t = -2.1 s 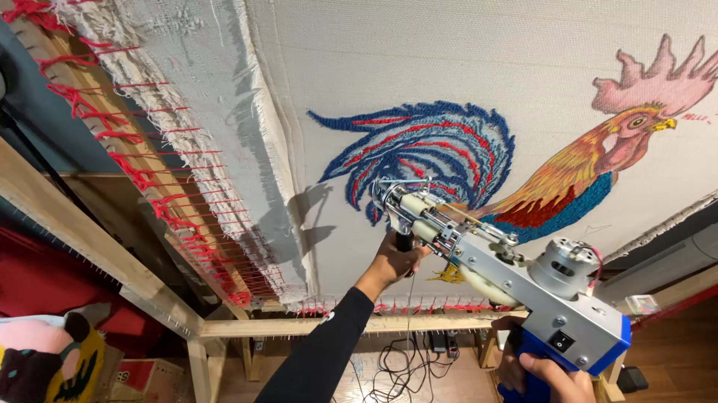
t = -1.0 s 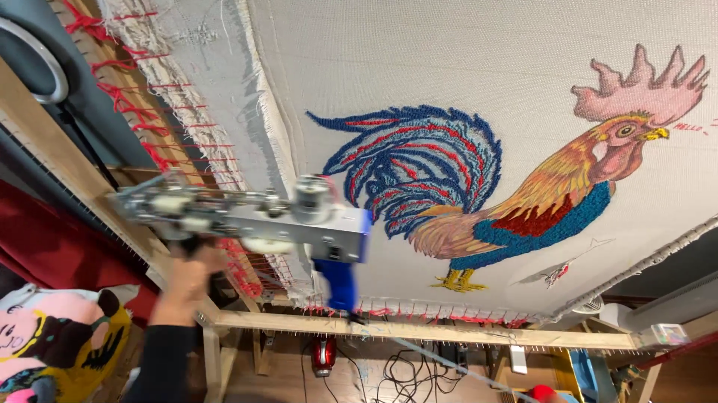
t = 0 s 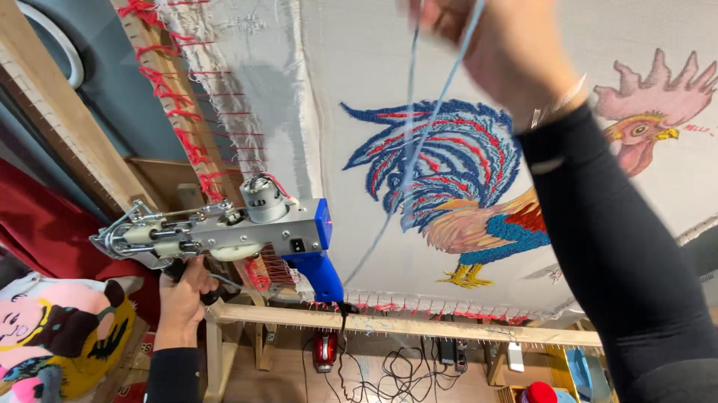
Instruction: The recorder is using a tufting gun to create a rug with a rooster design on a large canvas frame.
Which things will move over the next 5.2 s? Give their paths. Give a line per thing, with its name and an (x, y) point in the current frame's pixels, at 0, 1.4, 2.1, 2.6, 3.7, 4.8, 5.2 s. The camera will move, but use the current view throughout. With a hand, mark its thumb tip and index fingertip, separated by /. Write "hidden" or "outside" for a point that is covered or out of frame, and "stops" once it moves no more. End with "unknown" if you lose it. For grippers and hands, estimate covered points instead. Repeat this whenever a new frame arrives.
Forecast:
silver and blue tufting gun: (238, 237) (491, 238) (501, 239) (487, 234) (434, 220) (442, 214) (443, 216)
light blue yarn strand: (432, 118) (373, 272) (381, 278) (373, 272) (372, 242) (383, 245) (372, 242)
left hand: (199, 257)/(199, 265) (407, 208)/(413, 218) (417, 215)/(420, 224) (407, 212)/(403, 226) (379, 181)/(373, 191) (376, 181)/(367, 185) (377, 180)/(369, 185)
right hand: (418, 26)/(411, 36) (494, 300)/(474, 279) (500, 304)/(482, 279) (483, 292)/(466, 270) (406, 261)/(401, 251) (414, 256)/(406, 247) (413, 258)/(407, 249)

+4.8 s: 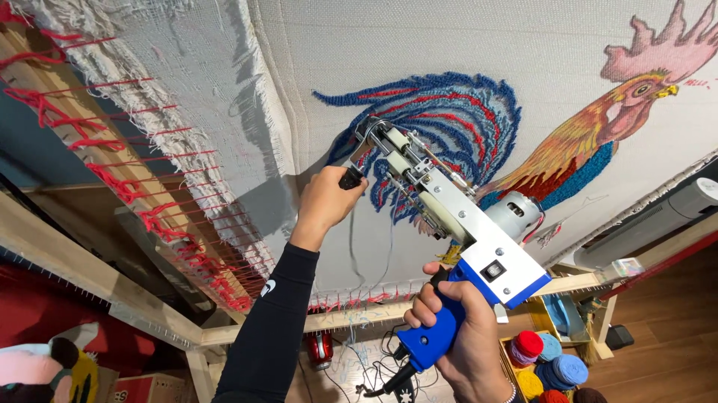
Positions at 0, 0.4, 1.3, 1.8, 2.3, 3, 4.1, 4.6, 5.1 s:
silver and blue tufting gun: (462, 218) (463, 220) (511, 250) (487, 236) (468, 223) (465, 211) (498, 235) (551, 250) (564, 252)
light blue yarn strand: (388, 257) (375, 257) (390, 278) (374, 280) (369, 266) (372, 256) (387, 271) (406, 284) (424, 282)
left hand: (366, 181)/(354, 187) (368, 181)/(357, 186) (419, 208)/(421, 210) (398, 207)/(398, 204) (384, 192)/(385, 192) (382, 178)/(381, 186) (413, 198)/(416, 197) (410, 177)/(406, 173) (363, 141)/(359, 141)
right hand: (446, 284)/(430, 271) (444, 285)/(431, 272) (509, 340)/(480, 302) (489, 318)/(462, 291) (460, 297)/(436, 272) (454, 280)/(440, 267) (505, 319)/(477, 287) (563, 348)/(538, 297) (577, 356)/(545, 309)

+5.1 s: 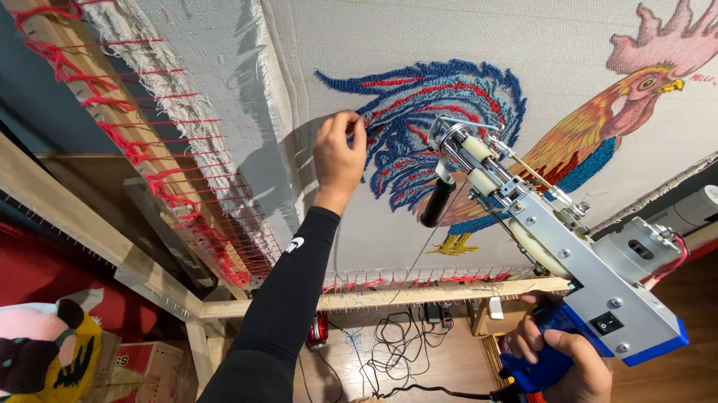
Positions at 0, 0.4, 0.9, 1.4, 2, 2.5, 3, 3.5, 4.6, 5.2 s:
silver and blue tufting gun: (552, 238) (551, 237) (549, 242) (540, 248) (533, 248) (531, 247) (533, 249) (527, 251) (525, 250) (530, 246)
light blue yarn strand: (413, 263) (407, 264) (408, 266) (403, 270) (397, 273) stops
left hand: (359, 120)/(355, 120) (368, 114)/(353, 114) (363, 101)/(350, 101) (366, 118)/(360, 110) (366, 118)/(362, 115) (369, 120)/(362, 112) (349, 126)/(342, 122) (350, 115)/(346, 117) (376, 104)/(361, 107) (395, 190)/(382, 167)
right hand: (556, 340)/(530, 294) (554, 340)/(525, 299) (554, 343)/(524, 302) (546, 344)/(527, 296) (541, 343)/(534, 285) (538, 343)/(528, 290) (539, 344)/(524, 299) (537, 344)/(523, 298) (536, 344)/(524, 294) (538, 341)/(514, 299)

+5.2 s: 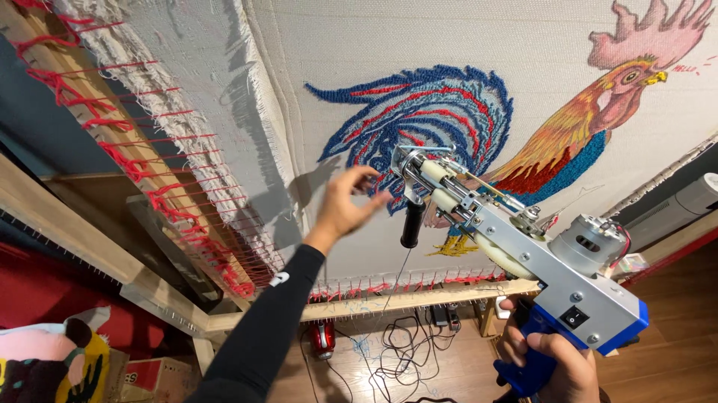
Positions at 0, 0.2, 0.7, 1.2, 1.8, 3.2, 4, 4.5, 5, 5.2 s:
silver and blue tufting gun: (525, 246) (521, 240) (518, 230) (503, 216) (457, 200) (464, 190) (472, 197) (503, 219) (550, 229) (528, 233)
light blue yarn strand: (396, 280) (395, 275) (388, 267) (382, 255) (366, 236) (376, 235) (384, 242) (389, 249) (397, 257) (397, 261)
left hand: (390, 196)/(376, 174) (422, 225)/(417, 191) (421, 203)/(423, 208) (418, 196)/(407, 208) (389, 169)/(389, 172) (376, 159)/(367, 169) (390, 159)/(389, 161) (415, 185)/(415, 179) (445, 184)/(450, 187) (429, 188)/(430, 201)
right hand: (538, 341)/(513, 300) (539, 332)/(505, 296) (534, 320)/(500, 285) (512, 300)/(486, 268) (439, 267)/(429, 248) (452, 258)/(435, 246) (458, 268)/(445, 255) (503, 300)/(476, 270) (552, 328)/(518, 289) (534, 321)/(503, 286)

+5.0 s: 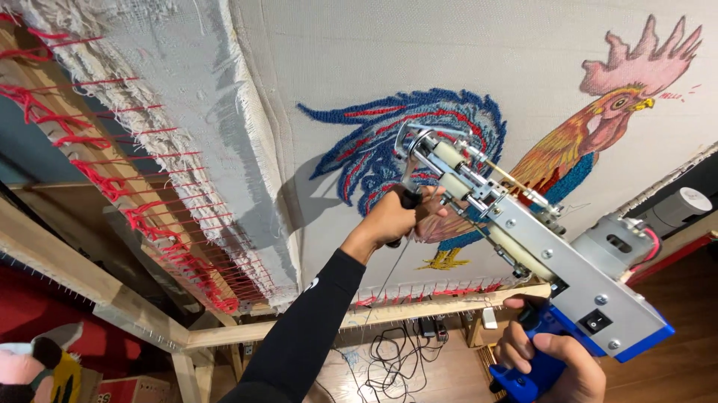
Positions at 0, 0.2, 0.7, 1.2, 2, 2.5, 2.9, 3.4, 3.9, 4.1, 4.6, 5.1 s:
silver and blue tufting gun: (542, 244) (520, 247) (493, 237) (467, 214) (461, 201) (459, 199) (458, 205) (482, 213) (549, 243) (563, 251) (552, 257) (528, 249)
light blue yarn strand: (392, 271) (391, 274) (368, 271) (363, 254) (371, 243) (377, 243) (384, 237) (382, 256) (395, 267) (410, 272) (407, 279) (398, 278)
left hand: (438, 198)/(443, 200) (423, 201)/(423, 213) (400, 200)/(401, 209) (387, 179)/(389, 185) (370, 169)/(366, 179) (375, 170)/(373, 178) (382, 167)/(380, 174) (403, 175)/(402, 164) (442, 190)/(448, 189) (375, 149)/(393, 151) (402, 205)/(411, 183) (426, 208)/(427, 205)
right hand: (546, 342)/(511, 302) (528, 336)/(496, 299) (494, 322)/(463, 288) (454, 294)/(435, 265) (449, 277)/(431, 261) (447, 275)/(430, 259) (445, 283)/(430, 262) (475, 296)/(452, 265) (554, 345)/(520, 290) (564, 358)/(525, 304) (558, 359)/(520, 309) (537, 349)/(500, 304)

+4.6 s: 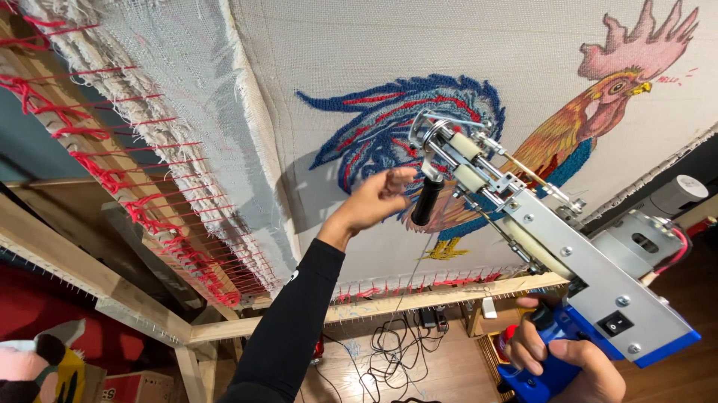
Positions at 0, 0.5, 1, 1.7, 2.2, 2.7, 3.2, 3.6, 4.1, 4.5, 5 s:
silver and blue tufting gun: (559, 246) (535, 239) (528, 227) (524, 227) (496, 213) (480, 195) (484, 192) (485, 196) (496, 202) (505, 206) (585, 245)
light blue yarn strand: (413, 271) (403, 270) (397, 267) (394, 266) (394, 254) (393, 246) (388, 245) (398, 250) (409, 251) (408, 257) (433, 269)
left hand: (406, 198)/(415, 175) (431, 200)/(431, 197) (426, 205)/(421, 211) (426, 204)/(416, 211) (407, 178)/(403, 182) (384, 160)/(369, 172) (383, 161)/(363, 167) (395, 161)/(375, 176) (408, 160)/(391, 177) (413, 165)/(392, 178) (472, 188)/(474, 195)
right hand: (566, 347)/(527, 298) (545, 337)/(507, 294) (539, 321)/(499, 281) (534, 320)/(495, 282) (490, 299)/(461, 264) (476, 278)/(451, 256) (482, 272)/(456, 250) (483, 281)/(457, 256) (487, 292)/(462, 260) (500, 294)/(471, 262) (593, 350)/(542, 297)

